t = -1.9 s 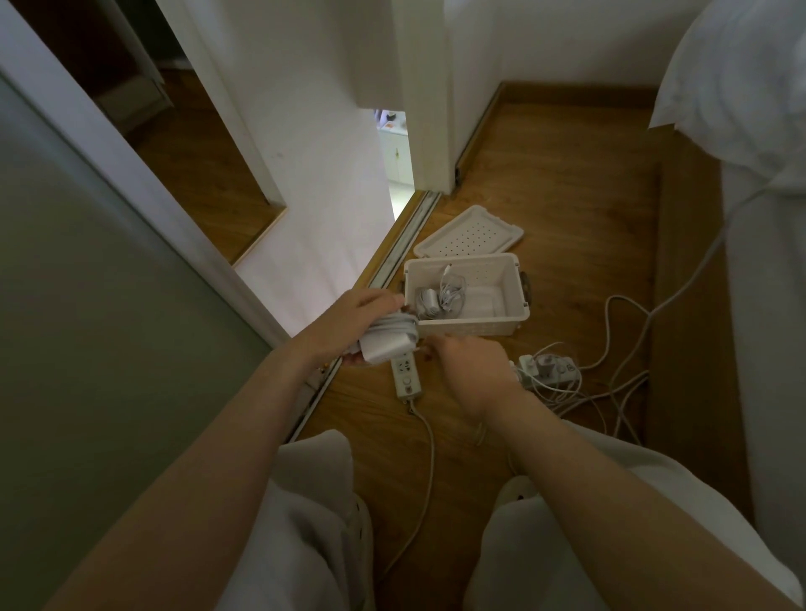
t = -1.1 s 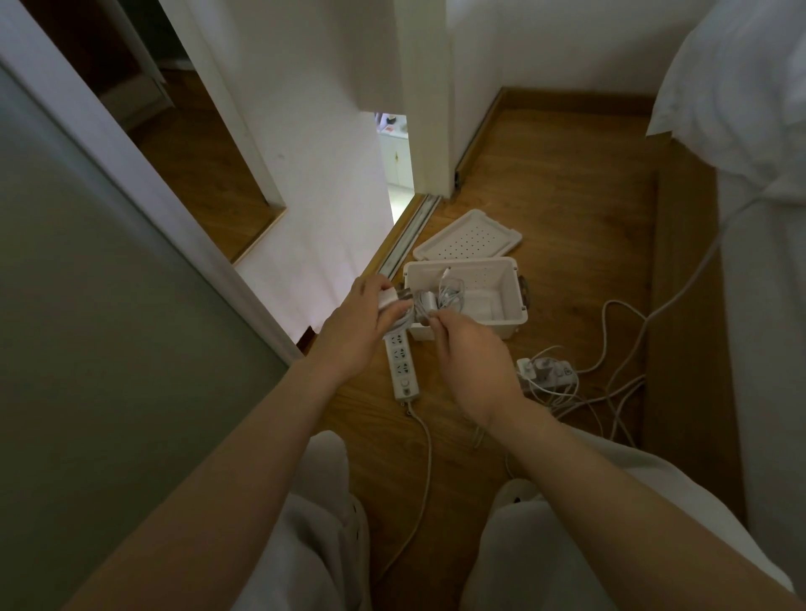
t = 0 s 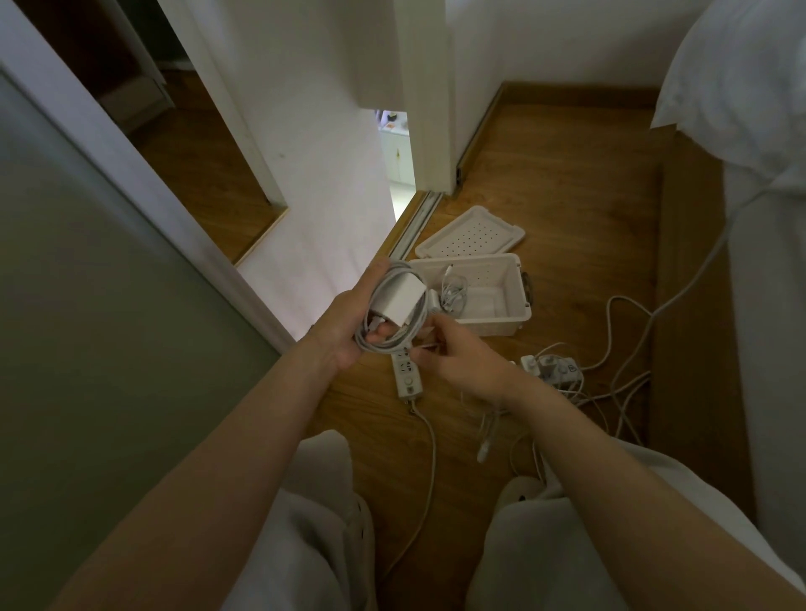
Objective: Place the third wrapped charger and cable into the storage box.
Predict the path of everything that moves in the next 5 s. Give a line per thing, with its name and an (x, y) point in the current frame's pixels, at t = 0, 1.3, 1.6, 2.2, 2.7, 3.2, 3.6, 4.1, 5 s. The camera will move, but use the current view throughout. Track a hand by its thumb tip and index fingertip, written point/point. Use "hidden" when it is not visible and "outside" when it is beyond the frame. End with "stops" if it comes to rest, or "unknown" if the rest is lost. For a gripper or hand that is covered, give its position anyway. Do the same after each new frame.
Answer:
white charger with thick coiled grey-white cable: (395, 306) (406, 326) (379, 317) (400, 338) (392, 302) (399, 302) (410, 315) (413, 307) (419, 316)
left hand: (393, 255)/(410, 288) (424, 305)/(410, 304) (388, 292)/(380, 304) (413, 314)/(400, 331) (388, 276)/(394, 303) (390, 269)/(408, 296) (410, 287)/(420, 319) (409, 280)/(421, 309) (419, 292)/(423, 319)
right hand: (403, 345)/(402, 324) (407, 338)/(395, 346) (448, 356)/(452, 353) (477, 309)/(471, 307) (452, 323)/(439, 332) (443, 323)/(429, 342) (430, 327)/(423, 325) (409, 319)/(434, 291) (411, 338)/(415, 331)

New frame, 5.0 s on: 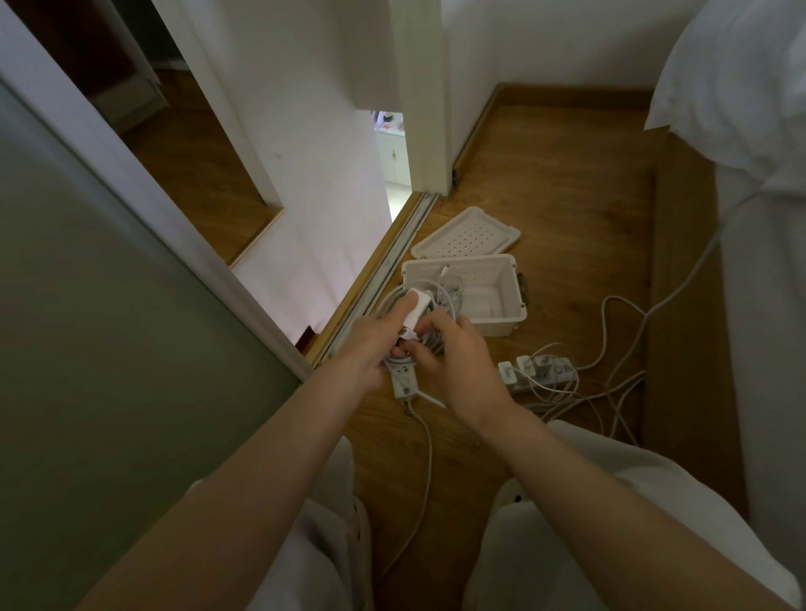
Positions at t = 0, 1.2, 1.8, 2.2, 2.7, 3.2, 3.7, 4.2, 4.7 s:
white charger with thick coiled grey-white cable: (416, 317) (430, 332) (433, 337) (446, 364) (444, 357) (452, 366) (462, 355) (466, 359) (422, 322)
left hand: (416, 293)/(420, 320) (439, 309)/(441, 333) (443, 317)/(431, 336) (465, 352)/(459, 343) (455, 340)/(458, 342) (445, 310)/(479, 336) (458, 331)/(474, 341) (483, 350)/(485, 343) (419, 299)/(427, 307)
right hand: (408, 339)/(412, 332) (508, 276)/(502, 284) (472, 280)/(472, 288) (463, 307)/(467, 322) (462, 315)/(443, 298) (463, 328)/(432, 318) (473, 307)/(459, 299) (489, 284)/(471, 294) (502, 276)/(486, 290)

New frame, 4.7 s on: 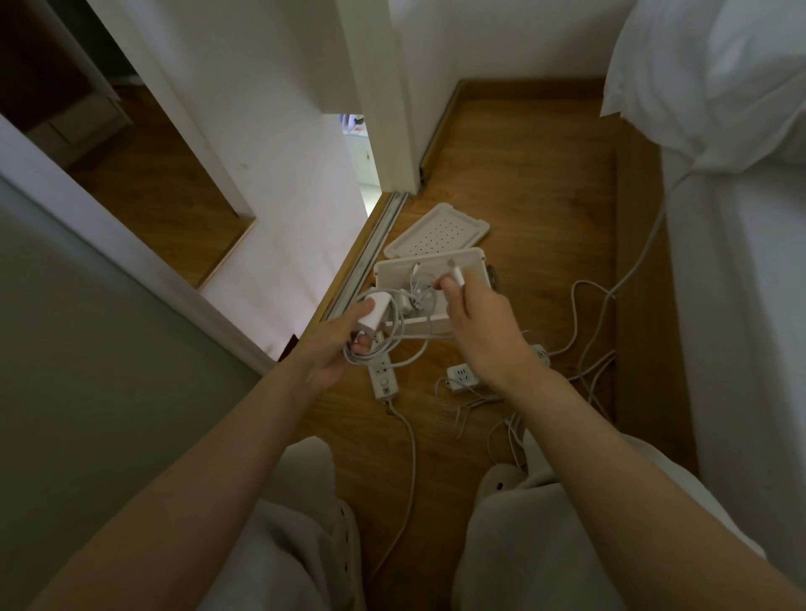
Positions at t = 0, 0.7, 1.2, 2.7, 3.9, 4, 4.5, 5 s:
white charger with thick coiled grey-white cable: (377, 321) (376, 313) (381, 309) (394, 322) (392, 315) (389, 317) (392, 326) (385, 323)
left hand: (374, 299)/(385, 306) (369, 286)/(397, 302) (375, 281)/(403, 299) (393, 298)/(401, 315) (394, 291)/(394, 310) (394, 293)/(394, 313) (403, 298)/(400, 312) (393, 299)/(397, 314)
right hand: (444, 270)/(433, 285) (409, 314)/(411, 323) (402, 317)/(390, 328) (410, 326)/(391, 333) (386, 336)/(398, 277) (389, 336)/(391, 301) (409, 298)/(410, 292) (436, 276)/(439, 273)

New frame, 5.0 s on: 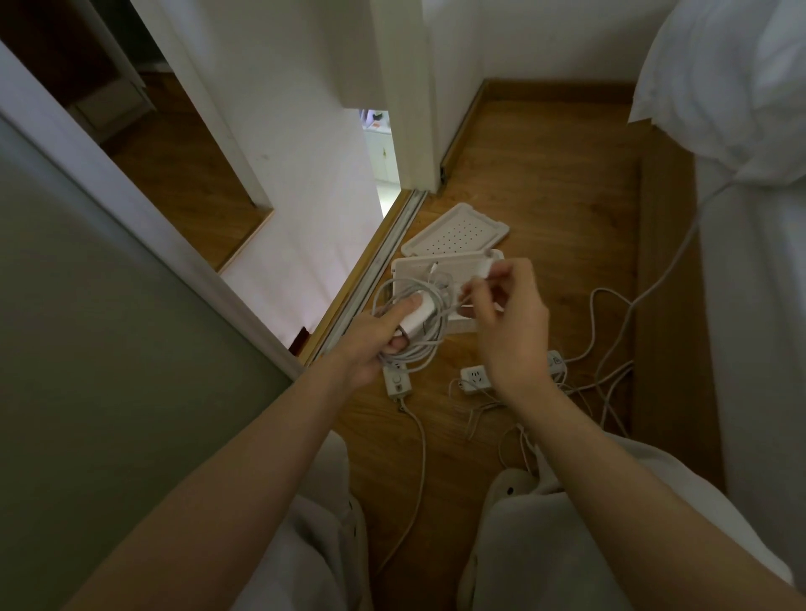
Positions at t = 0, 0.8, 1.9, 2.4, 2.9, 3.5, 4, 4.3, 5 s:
white charger with thick coiled grey-white cable: (414, 320) (415, 311) (421, 310) (419, 316) (418, 310) (405, 319) (424, 301) (439, 321) (455, 293)
left hand: (422, 297)/(424, 312) (412, 287)/(420, 305) (422, 286)/(435, 307) (424, 295)/(424, 310) (426, 287)/(433, 308) (422, 300)/(412, 311) (424, 287)/(437, 290) (440, 308)/(448, 318) (442, 276)/(446, 285)
right hand: (471, 275)/(475, 272) (448, 324)/(426, 330) (436, 326)/(430, 318) (441, 321)/(449, 303) (428, 304)/(461, 293) (424, 322)/(423, 310) (464, 287)/(462, 294) (463, 307)/(452, 317) (451, 289)/(448, 299)

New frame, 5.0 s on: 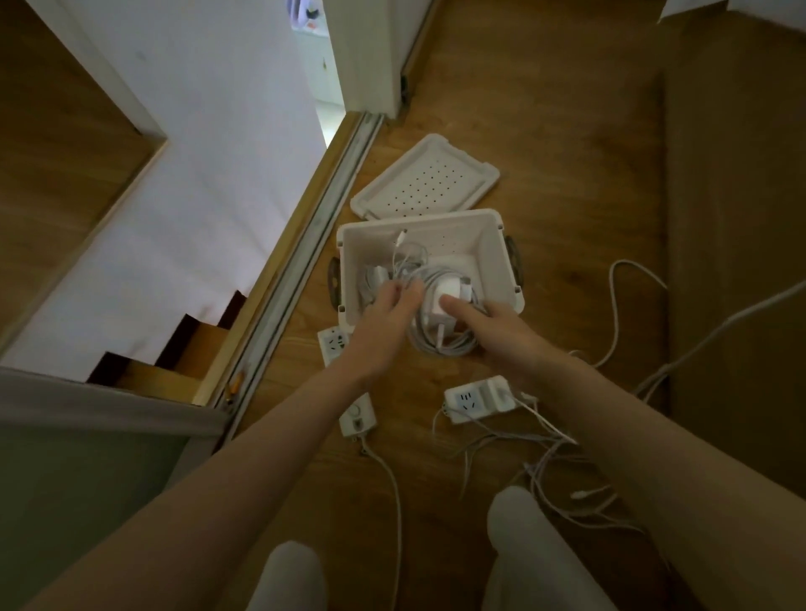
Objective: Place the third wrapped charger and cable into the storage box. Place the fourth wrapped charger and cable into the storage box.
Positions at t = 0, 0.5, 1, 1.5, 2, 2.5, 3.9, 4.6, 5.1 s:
white charger with thick coiled grey-white cable: (445, 306) (460, 277) (445, 280) (443, 287) stops
white charger with thin white cable: (500, 393) (500, 393) (500, 393) (500, 393) hidden hidden (402, 281) (412, 353) (293, 506)
left hand: (424, 281)/(427, 289) (392, 325)/(402, 310) (383, 332)/(399, 319) (432, 362)/(441, 351) (475, 418)/(474, 380) (476, 412)/(471, 375) (395, 272)/(417, 274) (438, 277)/(464, 309) (352, 456)/(325, 450)
right hand: (440, 301)/(432, 313) (454, 272)/(474, 274) (444, 288)/(453, 272) (477, 318)/(472, 317) (479, 397)/(485, 388) (481, 386)/(477, 384) (433, 321)/(436, 326) (471, 321)/(492, 365) (407, 391)/(401, 393)

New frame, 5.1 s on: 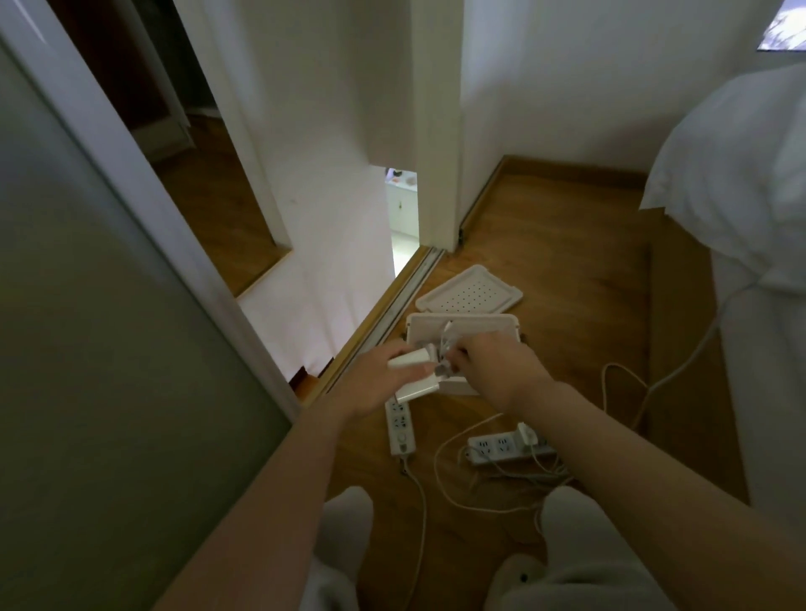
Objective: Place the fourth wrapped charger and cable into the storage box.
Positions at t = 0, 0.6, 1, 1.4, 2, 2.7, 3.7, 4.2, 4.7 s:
white charger with thin white cable: (414, 374) (396, 353) (390, 330) (416, 405) (398, 371) (427, 359) (405, 361) (408, 338) (422, 395)
left hand: (435, 362)/(427, 358) (386, 330)/(374, 339) (384, 313)/(402, 323) (436, 371)/(435, 401) (409, 355)/(392, 349) (420, 327)/(451, 341) (402, 331)/(383, 334) (400, 321)/(424, 323) (441, 365)/(429, 384)
right hand: (454, 351)/(451, 358) (414, 383)/(414, 398) (414, 417)/(410, 433) (455, 389)/(456, 410) (422, 393)/(422, 408) (440, 408)/(434, 422) (441, 382)/(430, 392) (443, 427)/(416, 422) (487, 381)/(466, 374)

